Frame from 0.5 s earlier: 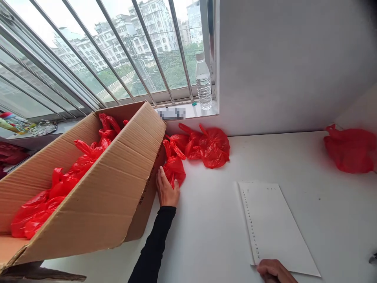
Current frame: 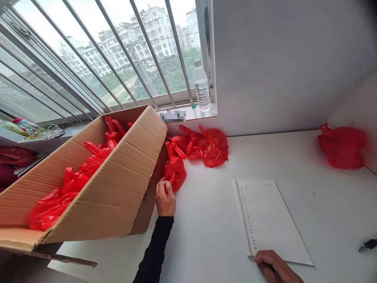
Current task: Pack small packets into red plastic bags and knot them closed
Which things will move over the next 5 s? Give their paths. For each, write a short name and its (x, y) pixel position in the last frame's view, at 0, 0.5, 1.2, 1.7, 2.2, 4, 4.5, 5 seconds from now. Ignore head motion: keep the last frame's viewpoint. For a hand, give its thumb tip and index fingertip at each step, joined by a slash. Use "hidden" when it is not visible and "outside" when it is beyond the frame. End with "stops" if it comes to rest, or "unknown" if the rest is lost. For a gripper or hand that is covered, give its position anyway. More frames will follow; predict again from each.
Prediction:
red plastic bag: (175, 172) (195, 216) (234, 264) (237, 263) (239, 266) (172, 169) stops
red plastic bag: (342, 147) (342, 147) (342, 147) (342, 147) (342, 147) (342, 147) (343, 135) (343, 160)
left hand: (169, 183)/(171, 184) (161, 221)/(171, 226) (210, 265)/(205, 252) (194, 250)/(206, 244) (242, 281)/(244, 249) (184, 188)/(171, 175) unknown

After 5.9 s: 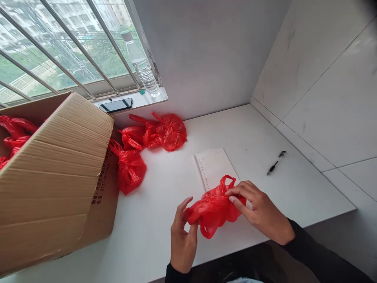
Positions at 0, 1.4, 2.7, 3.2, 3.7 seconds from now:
red plastic bag: (214, 208) (216, 219) (210, 231) (210, 246) (210, 246)
left hand: (196, 213)/(191, 199) (197, 224)/(193, 212) (162, 230)/(165, 248) (181, 232)/(183, 262) (183, 232)/(192, 249)
right hand: (232, 198)/(225, 197) (240, 216)/(244, 219) (262, 210)/(262, 198) (237, 236)/(218, 227) (236, 224)/(223, 219)

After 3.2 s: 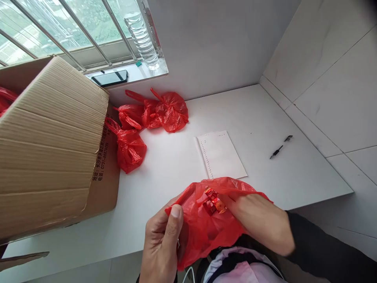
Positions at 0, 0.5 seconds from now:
left hand: (182, 205)/(184, 232) (184, 206)/(193, 221)
right hand: (235, 211)/(217, 203) (234, 201)/(222, 196)

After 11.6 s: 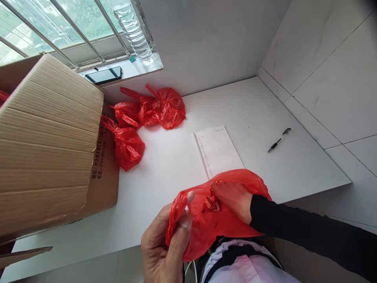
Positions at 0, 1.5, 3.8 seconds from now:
left hand: (186, 216)/(181, 203) (191, 210)/(187, 196) unknown

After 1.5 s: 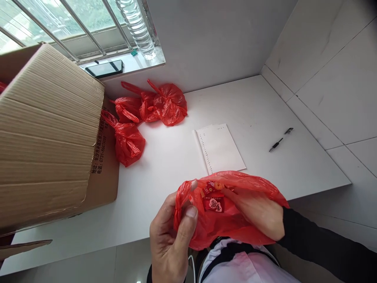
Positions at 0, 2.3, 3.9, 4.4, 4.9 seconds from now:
red plastic bag: (223, 211) hidden (155, 217) (126, 140) (132, 134)

